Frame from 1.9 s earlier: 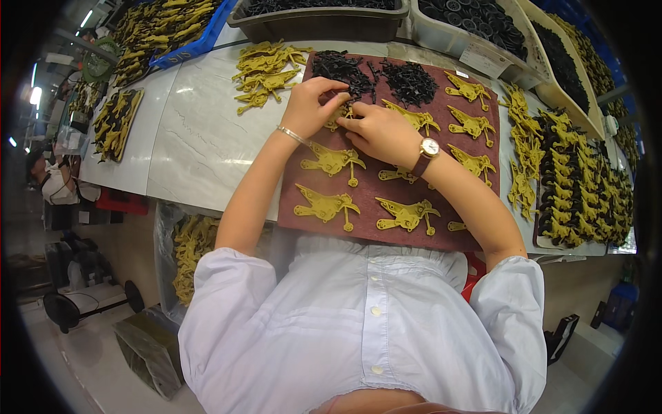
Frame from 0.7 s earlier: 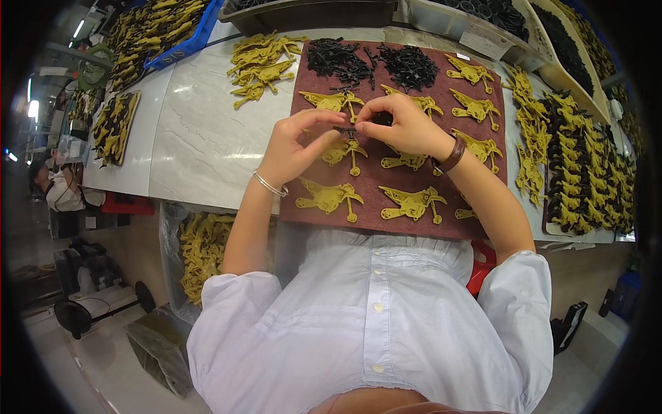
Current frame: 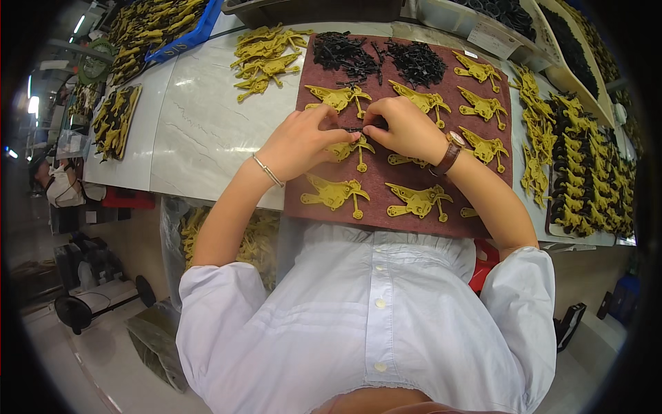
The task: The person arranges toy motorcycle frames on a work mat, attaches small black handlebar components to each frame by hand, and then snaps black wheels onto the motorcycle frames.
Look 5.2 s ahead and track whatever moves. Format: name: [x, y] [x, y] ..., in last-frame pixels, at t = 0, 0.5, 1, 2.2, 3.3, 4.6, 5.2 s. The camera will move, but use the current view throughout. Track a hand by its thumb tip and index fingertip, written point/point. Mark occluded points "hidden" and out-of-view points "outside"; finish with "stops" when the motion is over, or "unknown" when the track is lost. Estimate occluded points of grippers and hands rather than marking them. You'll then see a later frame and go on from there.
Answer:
black toy handlebar: hidden hidden [373, 130] [346, 177] hidden [351, 177] [351, 177]
black toy handlebar: hidden hidden hidden hidden hidden [439, 173] [421, 180]
handful of black handlebars: [379, 122] [399, 133] [405, 141] hidden [455, 184] [454, 177] [459, 168]
left hand: [329, 152]/[355, 135] [380, 143]/[374, 126] [358, 140]/[355, 134] [323, 205]/[351, 186] [434, 180]/[434, 174] [406, 218]/[418, 193] [405, 214]/[431, 196]
right hand: [368, 130]/[372, 124] [381, 105]/[365, 113] [387, 117]/[374, 127] [362, 177]/[368, 170] [450, 145]/[430, 162] [449, 181]/[447, 172] [436, 187]/[431, 178]

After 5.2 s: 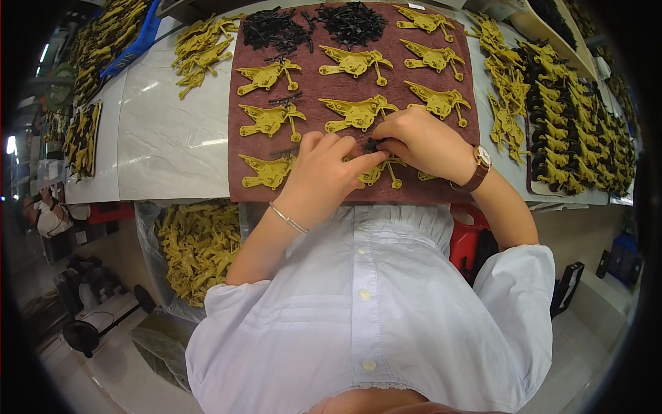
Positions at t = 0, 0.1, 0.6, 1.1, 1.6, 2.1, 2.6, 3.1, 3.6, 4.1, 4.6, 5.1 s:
black toy handlebar: hidden hidden [386, 103] [370, 90] [375, 93] hidden hidden hidden [370, 93] stops
handful of black handlebars: [408, 125] [409, 124] [412, 115] [403, 81] hidden hidden hidden hidden hidden hidden hidden hidden
left hand: [356, 183]/[380, 160] [352, 183]/[380, 162] [354, 187]/[383, 158] [349, 129]/[361, 102] [348, 131]/[377, 97] [335, 131]/[371, 98] [373, 92]/[378, 75] [363, 65]/[360, 63] [360, 45]/[350, 35] [352, 75]/[357, 53] [351, 76]/[366, 55] [391, 47]/[403, 26]
right hand: [387, 149]/[380, 141] [386, 150]/[380, 140] [396, 121]/[395, 112] [382, 96]/[380, 85] [379, 97]/[375, 87] [391, 43]/[382, 56] [365, 38]/[364, 27] [380, 57]/[373, 63] [381, 33]/[377, 31] [373, 47]/[370, 43] [402, 22]/[396, 14] [462, 30]/[458, 21]

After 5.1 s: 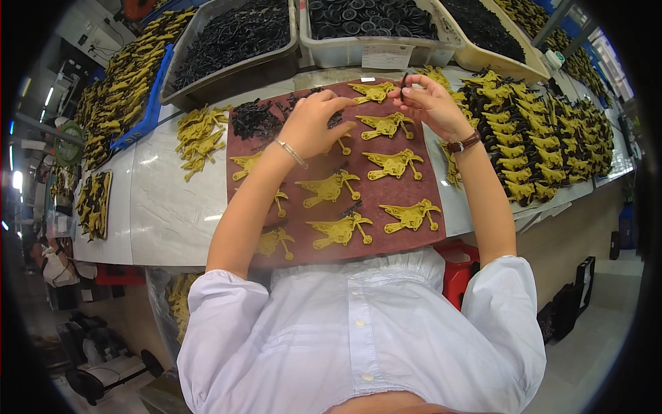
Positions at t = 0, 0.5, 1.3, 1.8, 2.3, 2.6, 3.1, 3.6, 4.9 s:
black toy handlebar: [403, 85] [388, 78] [376, 83] [382, 78] stops
left hand: [347, 126]/[354, 104] [366, 100]/[367, 87] [368, 103]/[368, 92] [368, 88]/[368, 78] [272, 127]/[266, 125] [267, 135]/[268, 129] [262, 134]/[259, 125] [259, 118]/[253, 113] [391, 116]/[389, 109]
right hand: [405, 92]/[401, 83] [392, 75]/[390, 70] [385, 88]/[381, 83] [388, 84]/[390, 74] [297, 101]/[299, 92] [283, 113]/[287, 108] [284, 125]/[287, 119] [277, 119]/[282, 113] [406, 150]/[394, 138]

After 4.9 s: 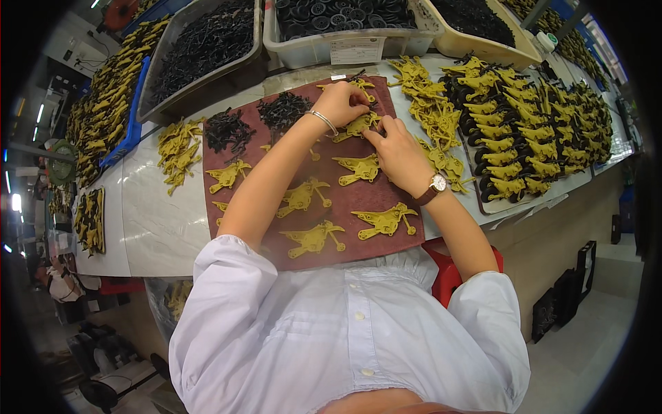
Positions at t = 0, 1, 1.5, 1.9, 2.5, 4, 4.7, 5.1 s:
left hand: [366, 113]/[365, 105] [361, 178]/[363, 158] [364, 176]/[365, 160] [363, 180]/[363, 164] [365, 179]/[365, 163] [228, 143]/[231, 133] [345, 210]/[358, 200] [380, 237]/[388, 226]
right hand: [382, 148]/[369, 137] [387, 145]/[384, 137] [394, 150]/[384, 147] [403, 161]/[385, 151] [400, 163]/[383, 151] [438, 227]/[432, 212] [411, 211]/[406, 194] [407, 195]/[404, 190]

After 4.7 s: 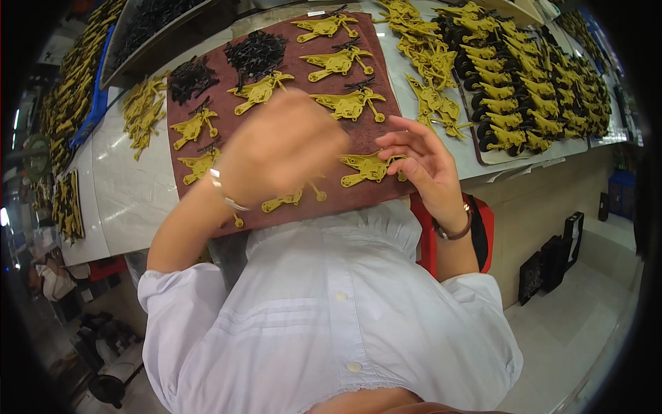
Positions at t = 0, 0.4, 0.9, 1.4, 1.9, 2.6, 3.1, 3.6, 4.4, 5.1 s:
black toy handlebar: hidden [383, 133] [376, 145] [384, 141] [377, 141] stops
left hand: [322, 150]/[337, 137] [366, 185]/[374, 171] [371, 179]/[377, 168] [375, 178]/[379, 163] [359, 180]/[361, 166] [225, 100]/[222, 91] [233, 84]/[231, 78] [182, 90]/[179, 82] [147, 110]/[144, 105] [148, 123]/[144, 118]
right hand: [403, 153]/[396, 133] [396, 137]/[392, 131] [389, 147]/[383, 140] [395, 172]/[390, 148] [338, 66]/[342, 59] [267, 53]/[258, 34] [265, 58]/[258, 33] [260, 68]/[252, 34] outside outside

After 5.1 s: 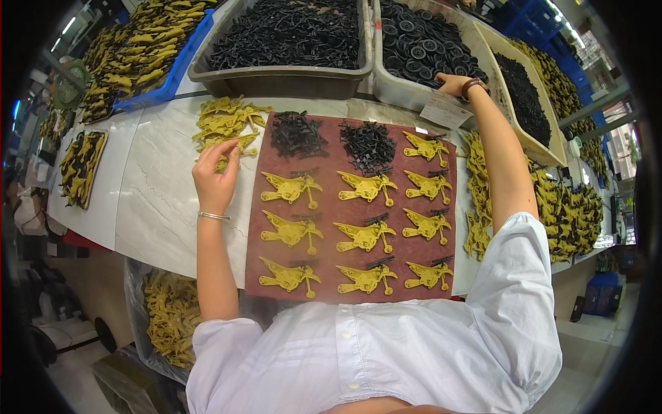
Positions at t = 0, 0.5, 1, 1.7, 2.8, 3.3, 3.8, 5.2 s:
handful of black toy wheels: hidden [446, 81] [457, 60] [306, 137] [404, 176] [404, 203] [410, 232] [414, 243]
black toy wheel: hidden hidden hidden [301, 167] [262, 189] stops
left hand: [234, 151]/[233, 144] [237, 154]/[237, 147] [237, 153]/[238, 145] [251, 150]/[291, 135] [257, 188]/[254, 193] [258, 189]/[250, 191] [257, 189]/[249, 192] [261, 239]/[256, 226]
right hand: [432, 97]/[433, 79] [436, 93]/[442, 77] [446, 60]/[457, 60] [290, 150]/[291, 133] [396, 180]/[394, 169] [391, 217]/[392, 202] [396, 249]/[401, 229] [407, 252]/[409, 239]

